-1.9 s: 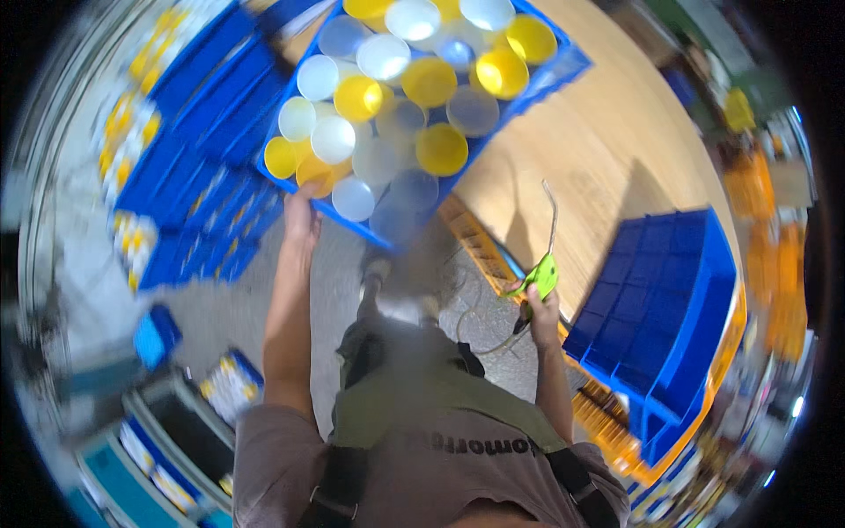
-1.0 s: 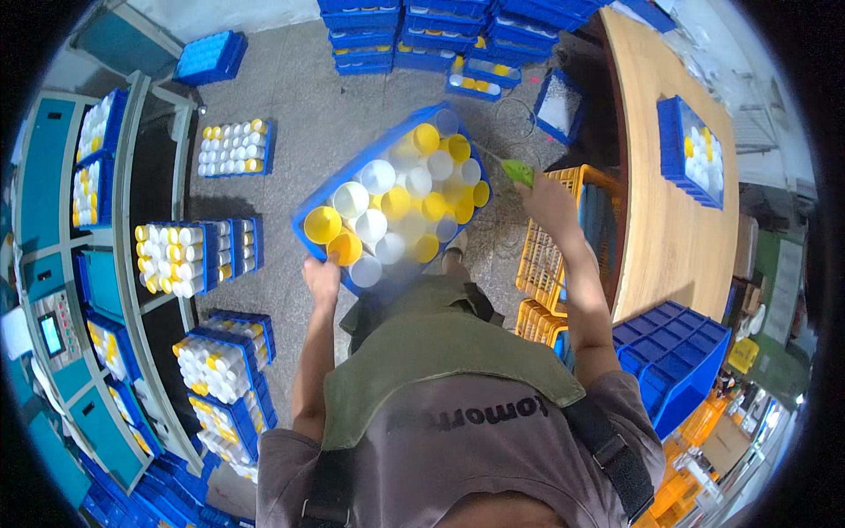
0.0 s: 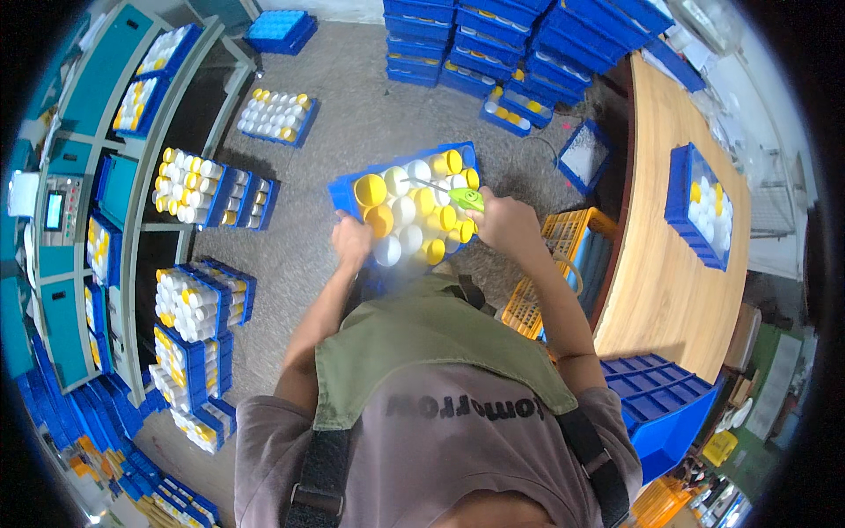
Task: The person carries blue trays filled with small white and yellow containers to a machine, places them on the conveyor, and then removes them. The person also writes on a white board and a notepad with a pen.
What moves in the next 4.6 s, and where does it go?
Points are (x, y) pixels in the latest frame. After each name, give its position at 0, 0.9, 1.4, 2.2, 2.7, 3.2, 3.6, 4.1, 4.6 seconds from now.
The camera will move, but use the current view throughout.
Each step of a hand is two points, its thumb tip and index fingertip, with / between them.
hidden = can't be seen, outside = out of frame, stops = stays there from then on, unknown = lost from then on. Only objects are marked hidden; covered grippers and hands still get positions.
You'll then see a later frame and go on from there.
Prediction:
blue tray of empty yellow and white cups: (409, 211) (400, 212) (399, 216) (336, 226) (265, 234) (216, 253) (158, 237) (129, 194) (107, 186)
green air blow gun: (467, 199) (457, 261) (521, 194) (432, 262) (295, 277) (246, 165) (219, 107) (203, 145) (175, 166)
left hand: (364, 223)/(336, 214) (351, 238)/(345, 243) (336, 262)/(334, 265) (295, 278)/(296, 284) (238, 277)/(240, 283) (199, 305)/(202, 304) (168, 296)/(170, 294) (136, 212)/(146, 212) (110, 221)/(108, 225)
right hand: (470, 215)/(485, 199) (465, 274)/(478, 258) (522, 206)/(535, 200) (442, 273)/(451, 254) (302, 284)/(310, 262) (249, 177)/(257, 156) (217, 117)/(228, 104) (199, 155)/(210, 147) (171, 173)/(180, 169)

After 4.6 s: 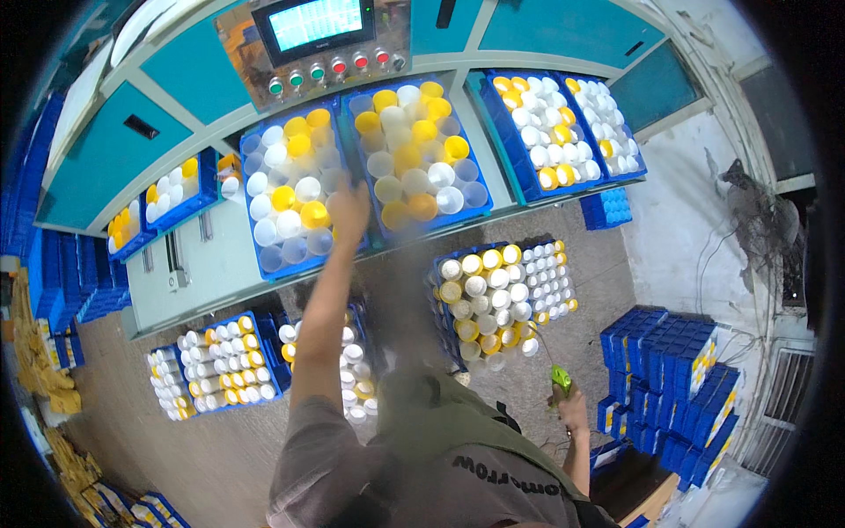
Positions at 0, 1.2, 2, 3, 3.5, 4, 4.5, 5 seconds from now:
green air blow gun: (561, 380) (554, 461) outside hidden hidden hidden hidden hidden
left hand: (364, 186)/(351, 178) (533, 399)/(540, 381) (532, 389)/(534, 382) (532, 417)/(532, 408) (563, 297)/(555, 295) (597, 239)/(590, 238) (609, 185)/(605, 180) (599, 179)/(596, 178)
right hand: (556, 387)/(558, 386) (541, 465)/(555, 455) outside (598, 404)/(594, 398) (648, 252)/(647, 248) (615, 168)/(616, 168) (616, 167)/(616, 169) (621, 163)/(621, 169)

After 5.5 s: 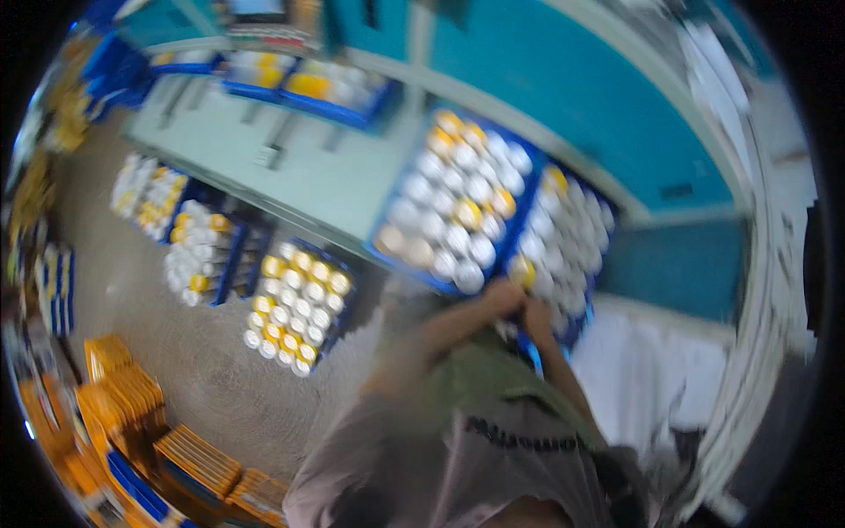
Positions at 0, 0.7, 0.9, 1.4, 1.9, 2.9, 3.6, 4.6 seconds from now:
left hand: (512, 302)/(507, 303) (525, 291)/(516, 295) (523, 281)/(532, 288) (514, 281)/(522, 291) (518, 286)/(523, 291) (528, 259)/(536, 265) (534, 237)/(544, 240) (521, 233)/(531, 242)
right hand: (523, 306)/(524, 308) (529, 298)/(530, 300) (521, 297)/(520, 293) (526, 305)/(527, 303) (530, 306)/(531, 302) (552, 252)/(554, 255) (554, 237)/(552, 236) (545, 207)/(548, 206)

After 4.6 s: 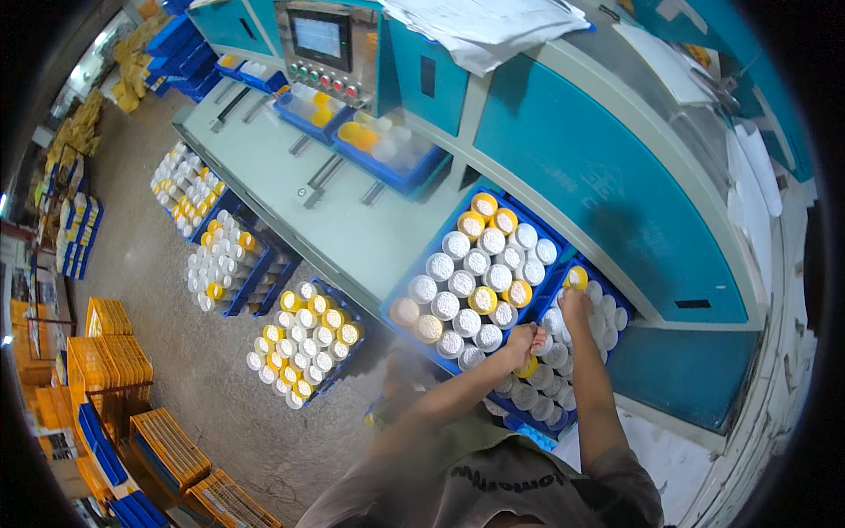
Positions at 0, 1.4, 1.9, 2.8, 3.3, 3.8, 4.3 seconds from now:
left hand: (534, 322)/(543, 332) (538, 344)/(545, 353) (549, 367)/(558, 373) (556, 389)/(558, 385) (594, 263)/(598, 258) (553, 322)/(555, 313) (420, 312)/(455, 289)
right hand: (563, 299)/(567, 298) (608, 332)/(609, 334) (568, 382)/(570, 375) (550, 419)/(549, 422) (561, 419)/(564, 416) (607, 304)/(603, 300) (456, 345)/(482, 313)

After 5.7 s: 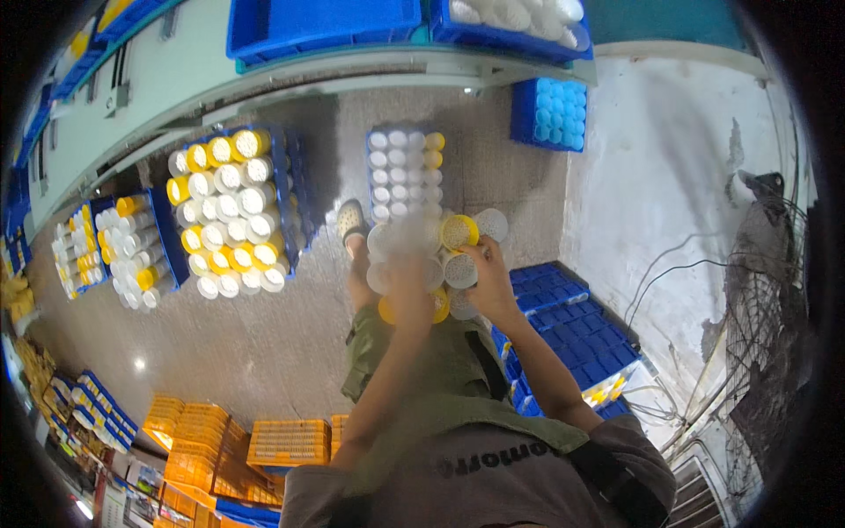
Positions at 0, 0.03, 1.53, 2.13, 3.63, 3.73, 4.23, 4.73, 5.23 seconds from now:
blue tray of filled, mostly white cups: (512, 20) (512, 20) (512, 20) (512, 20) (497, 0) (499, 5) (524, 13) (520, 153) (431, 198)
bunch of filled white and yellow cups: (426, 267) (425, 262) outside outside outside outside (559, 30) (519, 213) (426, 239)
bunch of filled white and yellow cups: hidden hidden outside outside outside outside outside (520, 82) (429, 153)
left hand: (420, 284)/(423, 251) (416, 280)/(419, 247) outside outside (475, 108)/(465, 97) (504, 80)/(492, 71) (574, 108)/(547, 90) (504, 276)/(500, 262) (425, 267)/(417, 260)
right hand: (469, 282)/(465, 243) (468, 279)/(463, 240) outside outside outside outside outside outside/(510, 7) (424, 92)/(425, 101)

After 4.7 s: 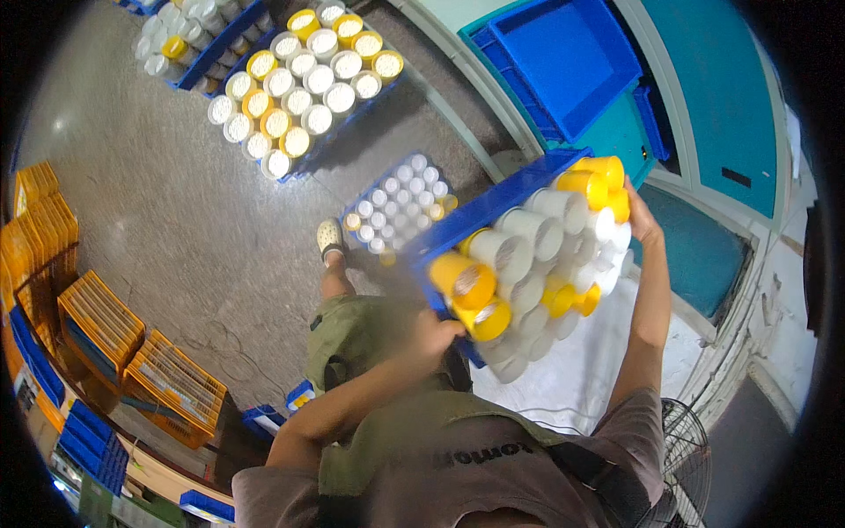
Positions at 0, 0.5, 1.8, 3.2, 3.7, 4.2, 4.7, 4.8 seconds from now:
green air blow gun: hidden hidden (138, 466) (138, 466) (131, 438) (120, 471) (178, 442) (181, 432)
blue tray of filled, mostly white cups: (522, 261) (418, 233) (406, 219) stops
blue plastic tray: (565, 63) (565, 63) (570, 56) (168, 481) stops
bunch of filled white and yellow cups: (508, 293) (396, 257) (389, 227) hidden hidden hidden hidden hidden
bunch of filled white and yellow cups: (581, 224) (459, 206) (426, 205) hidden hidden hidden hidden hidden
blue tray of empty, mostly white cups: hidden hidden (207, 508) (207, 508) (210, 509) (228, 486) (213, 435) (207, 422)
left hand: (463, 326)/(462, 316) (371, 277)/(367, 267) (382, 373)/(381, 370) (251, 459)/(250, 456) (234, 510)/(235, 500) (247, 468)/(251, 463) (204, 403)/(202, 389) (196, 393)/(196, 375)
right hand: (625, 175)/(602, 183) (495, 169)/(483, 174) (558, 86)/(580, 67) (171, 473)/(171, 477) (130, 429)/(125, 426) (127, 468)/(127, 463) (169, 443)/(181, 442) (172, 433)/(185, 433)

